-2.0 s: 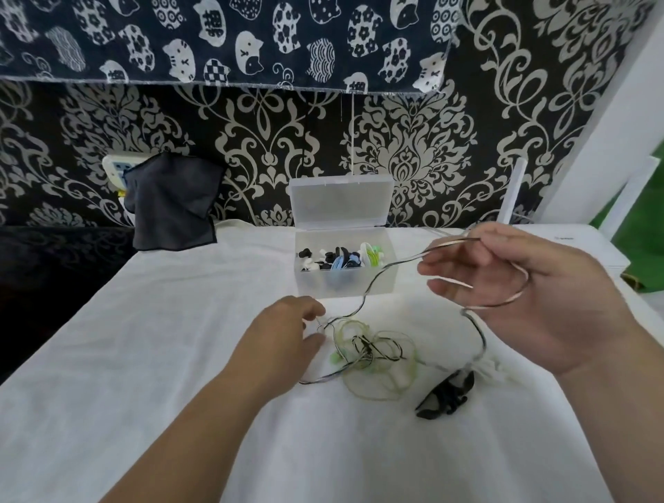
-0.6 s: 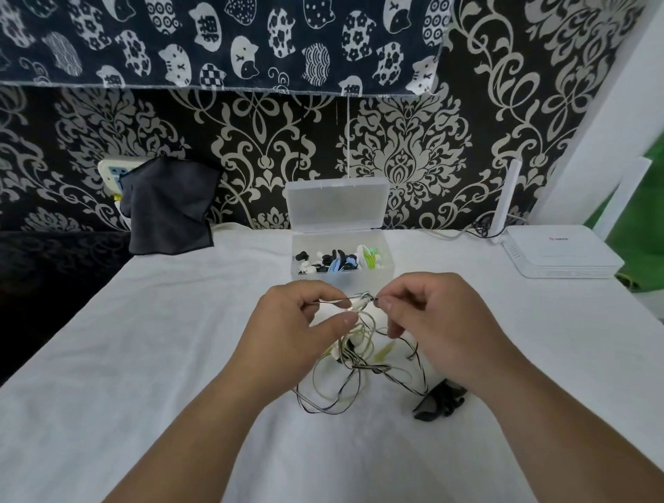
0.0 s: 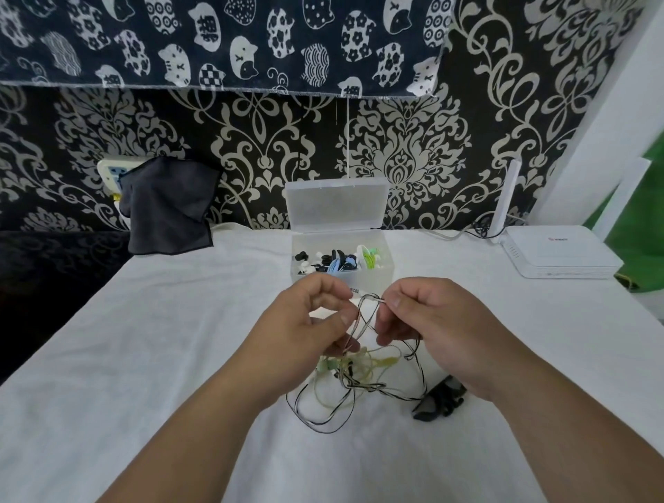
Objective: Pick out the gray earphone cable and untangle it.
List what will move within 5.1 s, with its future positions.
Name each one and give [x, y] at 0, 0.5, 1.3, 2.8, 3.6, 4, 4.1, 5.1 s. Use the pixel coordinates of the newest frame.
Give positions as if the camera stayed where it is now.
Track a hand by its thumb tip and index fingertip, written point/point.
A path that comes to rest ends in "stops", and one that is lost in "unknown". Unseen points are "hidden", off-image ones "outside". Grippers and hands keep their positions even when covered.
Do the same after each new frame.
gray striped earphone cable: [363, 347] [350, 353] [320, 328] [390, 334] [367, 348] [357, 354] [363, 353] [366, 329]
yellow-green earphone cable: [353, 368] [304, 346] [313, 359] [361, 349] [342, 363] [339, 354] [340, 352] [328, 358]
left hand: [351, 312]/[353, 300] [242, 284]/[260, 270] [317, 354]/[327, 333] [366, 328]/[366, 308] [355, 317]/[348, 318] [340, 309]/[337, 303] [337, 308]/[335, 299] [248, 258]/[268, 291]
right hand: [389, 295]/[381, 328] [441, 261]/[457, 299] [348, 310]/[341, 335] [418, 250]/[424, 277] [354, 317]/[363, 315] [363, 307]/[355, 322] [370, 307]/[362, 320] [408, 329]/[414, 333]

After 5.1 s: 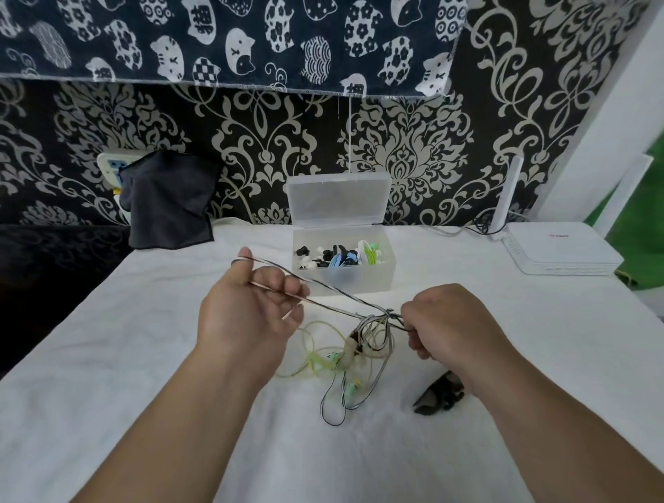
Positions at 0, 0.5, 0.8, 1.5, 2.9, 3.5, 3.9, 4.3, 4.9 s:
gray striped earphone cable: [368, 324] [368, 316] [375, 328] [357, 331] [349, 334] [410, 266] [384, 344] [349, 304] [414, 302]
yellow-green earphone cable: [330, 353] [341, 359] [343, 361] [345, 361] [271, 365] [232, 349] [285, 349] [315, 350] [282, 355]
left hand: [250, 252]/[271, 285] [240, 242]/[271, 267] [304, 283]/[287, 294] [217, 260]/[232, 263] [309, 277]/[305, 292] [199, 279]/[209, 281] [312, 286]/[304, 308] [357, 319]/[349, 307] [279, 316]/[304, 300]
right hand: [410, 323]/[416, 328] [432, 307]/[430, 317] [415, 297]/[410, 313] [421, 296]/[414, 303] [440, 336]/[469, 349] [562, 240]/[570, 259] [467, 302]/[442, 261] [355, 320]/[344, 281] [483, 231]/[474, 231]

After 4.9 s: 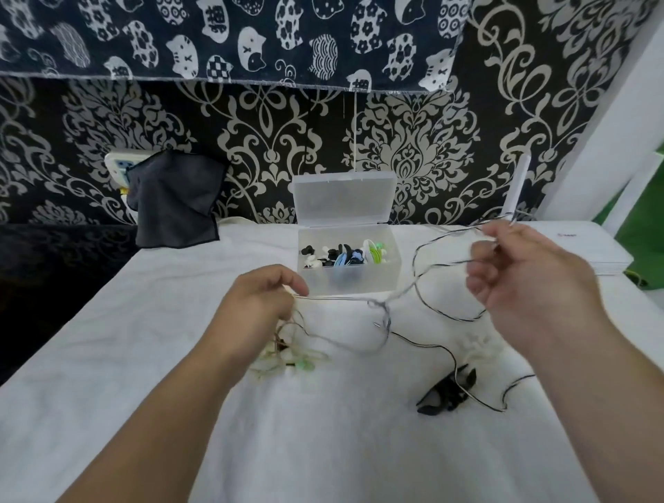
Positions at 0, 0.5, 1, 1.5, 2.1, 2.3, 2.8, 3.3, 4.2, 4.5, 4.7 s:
gray striped earphone cable: [420, 301] [451, 334] [481, 316] [460, 322] [442, 307] [453, 311] [410, 353] [427, 342] [446, 367] [437, 327] [456, 333]
yellow-green earphone cable: [288, 353] [264, 349] [282, 346] [272, 345] [315, 351] [317, 337] [337, 354] [331, 349] [211, 369] stops
left hand: [285, 314]/[310, 298] [237, 309]/[247, 301] [272, 303]/[291, 304] [225, 308]/[259, 287] [329, 309]/[339, 308] [323, 291]/[335, 294] [356, 316]/[363, 327] [290, 281]/[308, 291] [383, 317]/[393, 323] [298, 282]/[315, 298] [284, 286]/[303, 286]
right hand: [491, 230]/[481, 230] [534, 262]/[522, 261] [365, 333]/[350, 316] [356, 313]/[352, 333] [508, 184]/[502, 210] [507, 232]/[516, 246] [358, 322]/[348, 300] [398, 288]/[391, 313] [391, 313]/[376, 314] [454, 324]/[463, 327] [494, 316]/[507, 324]

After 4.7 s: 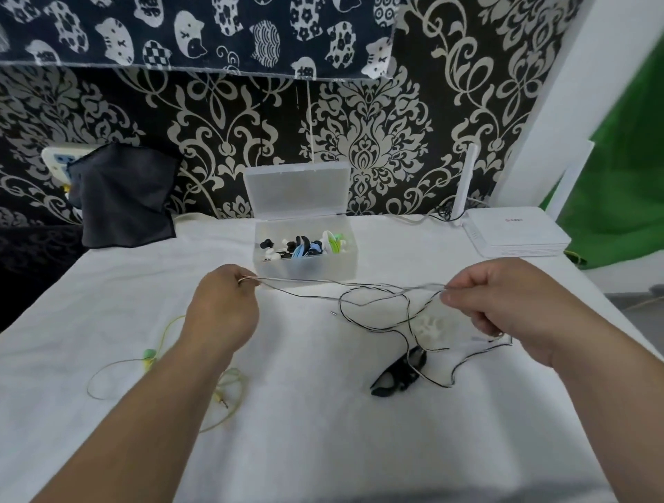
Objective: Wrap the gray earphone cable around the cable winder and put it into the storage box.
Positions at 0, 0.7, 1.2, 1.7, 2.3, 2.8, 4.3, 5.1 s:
gray striped earphone cable: [405, 316] [405, 313] [407, 314] [359, 347] [363, 331] [361, 331] [390, 310] [411, 309]
black cable winder: [399, 372] [416, 368] [343, 320] [307, 278] [329, 295] [318, 286] [331, 320] [314, 344]
left hand: [237, 280]/[258, 279] [418, 389]/[421, 357] [328, 310]/[347, 313] [295, 282]/[307, 263] [317, 287]/[330, 281] [313, 287]/[317, 273] [338, 344]/[339, 294] [320, 358]/[341, 313]
right hand: [439, 298]/[450, 305] [428, 259]/[422, 280] [428, 257]/[410, 265] [317, 334]/[307, 355] [340, 283]/[334, 297] [345, 281]/[336, 279] [418, 232]/[403, 230] [502, 238]/[495, 228]

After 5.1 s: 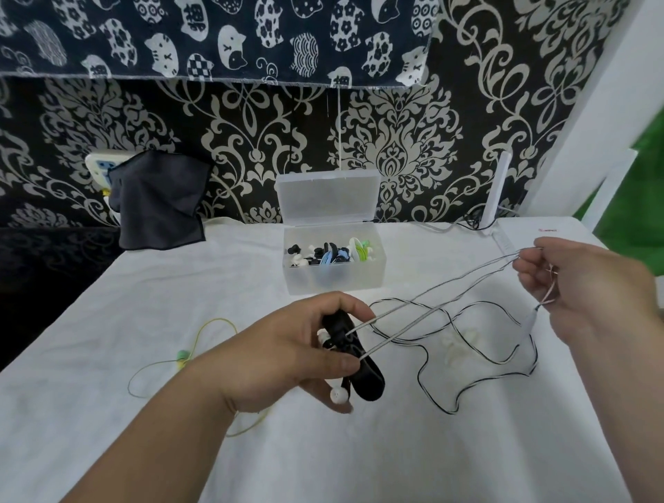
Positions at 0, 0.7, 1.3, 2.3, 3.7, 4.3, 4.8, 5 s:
gray striped earphone cable: [446, 322] [425, 364] [420, 353] [418, 345] stops
black cable winder: [354, 355] [365, 354] [364, 342] [353, 321] [336, 320] [339, 320] [381, 339] [381, 330]
left hand: [358, 369]/[377, 324] [370, 361]/[388, 324] [365, 362]/[382, 309] [367, 305]/[370, 278] [337, 301]/[355, 307] [341, 311]/[355, 295] [378, 333]/[394, 320] [378, 322]/[392, 310]
right hand: [541, 250]/[534, 240] [360, 310]/[343, 344] [372, 315]/[386, 341] [385, 293]/[398, 319] [373, 308]/[386, 338] [392, 285]/[394, 311] [400, 273]/[400, 293] [395, 285]/[396, 306]

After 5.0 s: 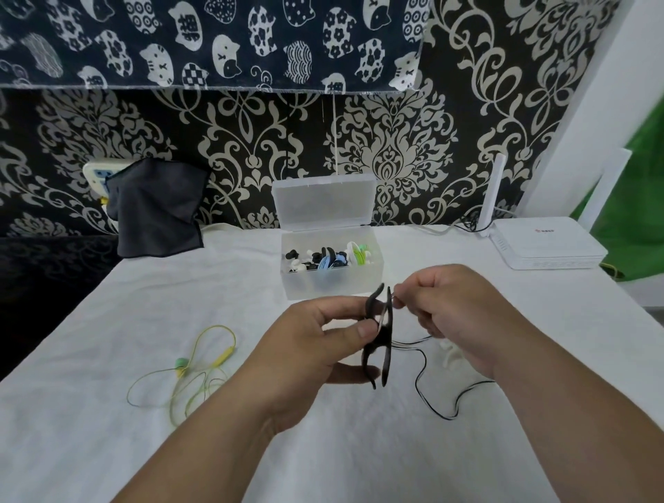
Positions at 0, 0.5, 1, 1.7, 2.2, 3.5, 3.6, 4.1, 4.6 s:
gray striped earphone cable: [415, 349] [434, 316] [434, 320] [418, 374] [418, 347] [426, 322] [440, 327] [412, 346] [412, 349]
black cable winder: [378, 335] [337, 296] [335, 295] [346, 308] [372, 335] [324, 291] [322, 293] [367, 343] [384, 336]
left hand: [375, 327]/[388, 314] [327, 286]/[339, 279] [325, 283]/[337, 277] [344, 305]/[354, 291] [369, 328]/[383, 317] [315, 280]/[326, 275] [315, 285]/[323, 281] [367, 334]/[377, 326] [381, 328]/[392, 323]
right hand: [392, 289]/[393, 310] [350, 336]/[343, 373] [347, 352]/[350, 390] [352, 321]/[370, 356] [387, 271]/[392, 295] [351, 340]/[356, 380] [351, 335]/[357, 375] [380, 279]/[391, 302] [382, 273]/[394, 304]

